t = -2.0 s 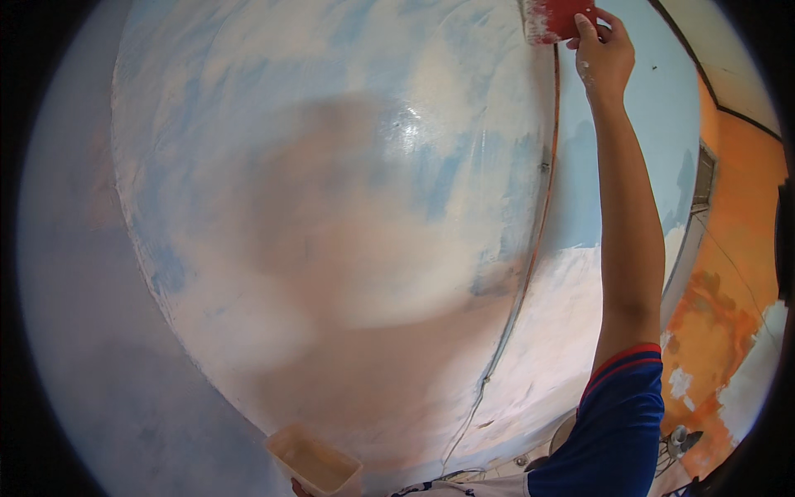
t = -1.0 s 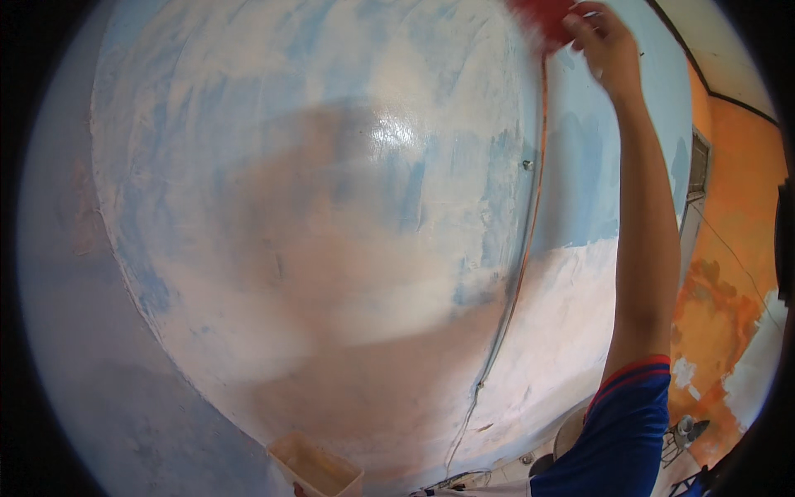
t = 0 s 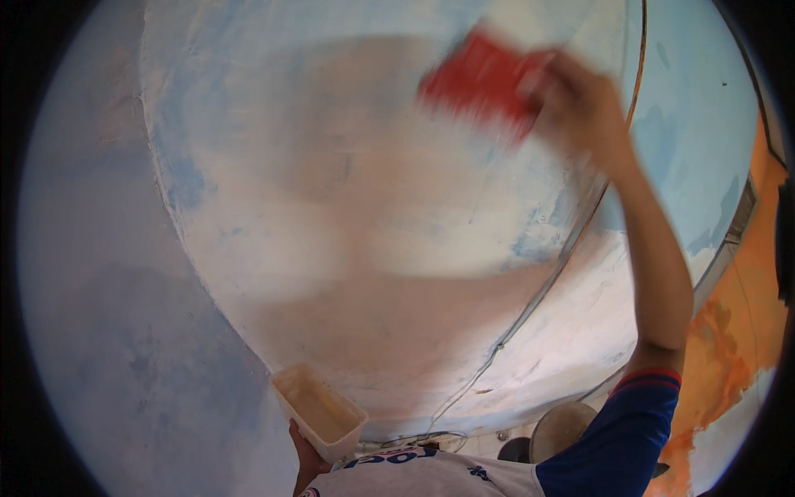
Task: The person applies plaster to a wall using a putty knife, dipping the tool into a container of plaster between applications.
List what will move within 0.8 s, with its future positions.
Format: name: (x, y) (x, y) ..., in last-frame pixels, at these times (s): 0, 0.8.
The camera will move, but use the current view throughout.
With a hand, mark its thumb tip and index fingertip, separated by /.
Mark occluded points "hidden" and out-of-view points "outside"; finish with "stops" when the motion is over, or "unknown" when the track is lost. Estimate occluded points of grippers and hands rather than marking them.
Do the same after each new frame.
red plastic putty knife: (484, 84) outside
right hand: (542, 80)/(538, 61) outside

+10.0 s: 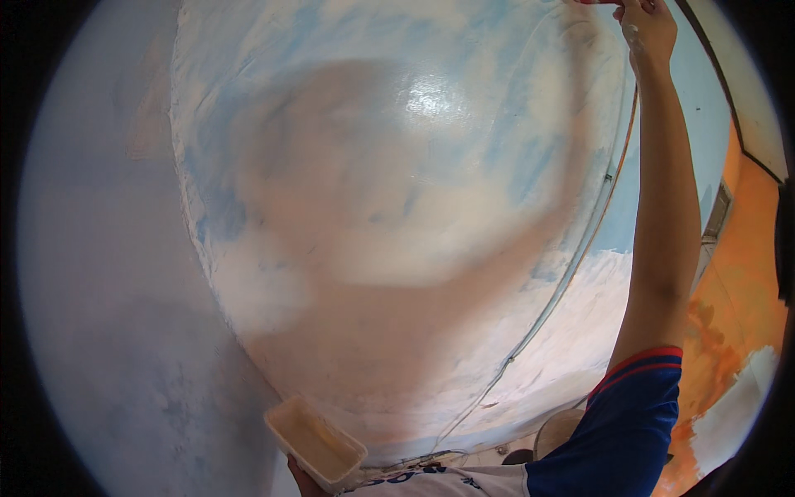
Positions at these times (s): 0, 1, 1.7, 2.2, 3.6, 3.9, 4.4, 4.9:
red plastic putty knife: (599, 1) (589, 58) (660, 63) (595, 51) hidden (260, 172) (232, 180) (244, 81)
rectangular plastic plaster tub: hidden (330, 443) (341, 443) (342, 448) (304, 446) (296, 445) (303, 439) (302, 439)
right hand: outside (616, 75)/(612, 71) (660, 84)/(663, 79) (619, 68)/(617, 59) unknown

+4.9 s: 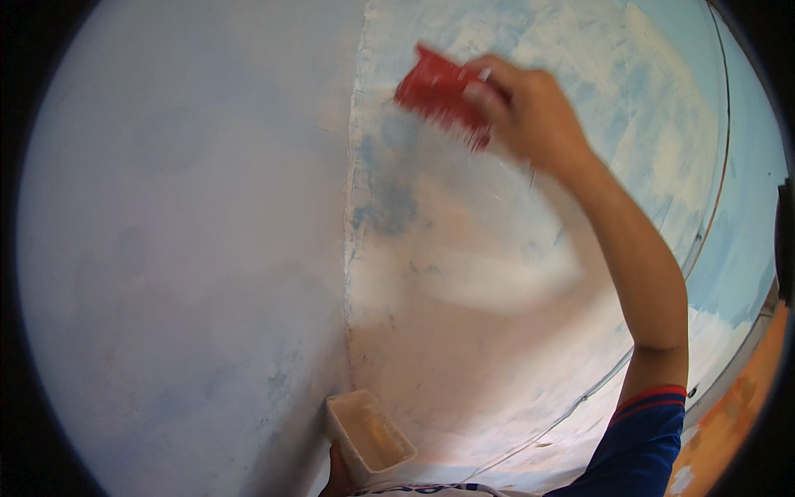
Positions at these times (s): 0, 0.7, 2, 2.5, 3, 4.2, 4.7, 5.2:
red plastic putty knife: (447, 96) (467, 386) (403, 444) (395, 438) (382, 444) (424, 412) (433, 403) (437, 414)
rectangular plastic plaster tub: (370, 435) (390, 441) (381, 444) (367, 455) (365, 457) (378, 443) (383, 431) (386, 429)
right hand: (480, 82)/(475, 67) (482, 397)/(488, 384) (431, 451)/(412, 436) (414, 454)/(407, 424) (403, 458)/(390, 433) (438, 423)/(444, 398) (447, 413)/(452, 391) (453, 421)/(454, 410)

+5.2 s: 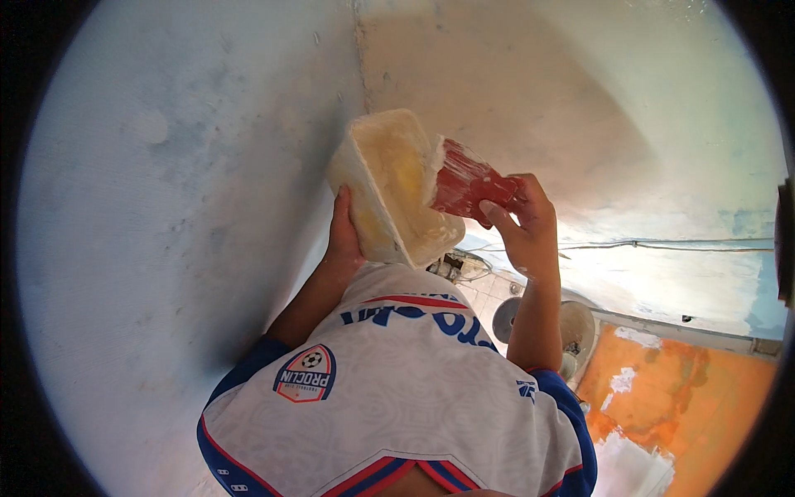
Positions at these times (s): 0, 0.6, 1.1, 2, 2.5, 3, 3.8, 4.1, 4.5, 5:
red plastic putty knife: (468, 184) (473, 197) (454, 204) (434, 205) (488, 137) hidden hidden hidden hidden hidden
rectangular plastic plaster tub: (395, 186) (396, 188) (387, 201) (401, 191) (402, 185) (400, 183) (407, 152) (400, 153) (394, 157) (395, 172)
left hand: (339, 185)/(374, 175) (342, 189)/(376, 181) (341, 198)/(378, 189) (345, 188)/(393, 178) (344, 177)/(391, 166) (345, 180)/(386, 164) (350, 164)/(392, 147) (345, 165)/(388, 148) (346, 169)/(390, 151) (344, 184)/(387, 165)
right hand: (488, 202)/(494, 186) (510, 216)/(492, 208) (522, 215)/(498, 196) (484, 210)/(498, 216) (535, 163)/(561, 170) unknown

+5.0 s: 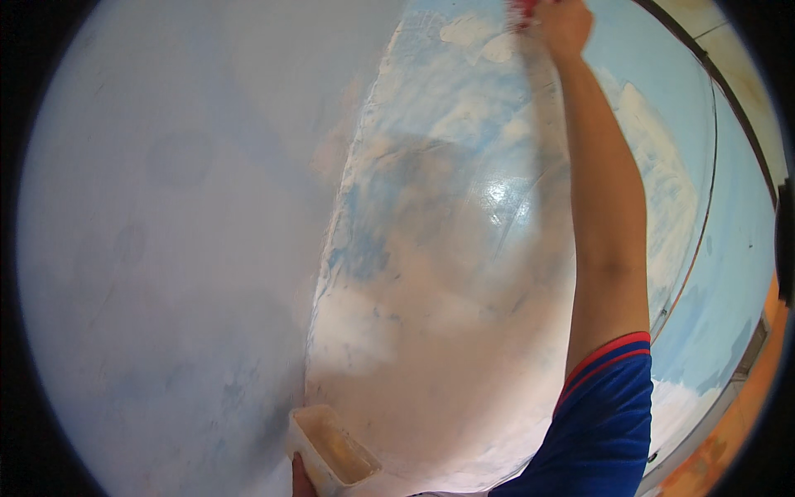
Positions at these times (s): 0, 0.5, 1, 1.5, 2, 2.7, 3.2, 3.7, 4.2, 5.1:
red plastic putty knife: (523, 12) (548, 17) (514, 36) (494, 75) (610, 64) (438, 192) (431, 237) (449, 242) (490, 240) (568, 230)
rectangular plastic plaster tub: (333, 450) (334, 458) (318, 462) (312, 464) (320, 463) (309, 465) (317, 468) (317, 466) (327, 464) (343, 470)
left hand: (296, 452)/(327, 445) (292, 460)/(323, 453) (284, 464)/(317, 457) (276, 465)/(309, 457) (287, 465)/(318, 457) (273, 467)/(300, 456) (279, 469)/(308, 458) (279, 466)/(305, 457) (287, 462)/(314, 452) (313, 467)/(339, 463)
right hand: outside (573, 3)/(574, 3) (538, 20)/(541, 16) (534, 70)/(538, 61) (626, 59)/(631, 58) (466, 192)/(464, 176) (456, 221)/(451, 206) (473, 235)/(466, 216) (519, 234)/(512, 214) (621, 224)/(620, 213)

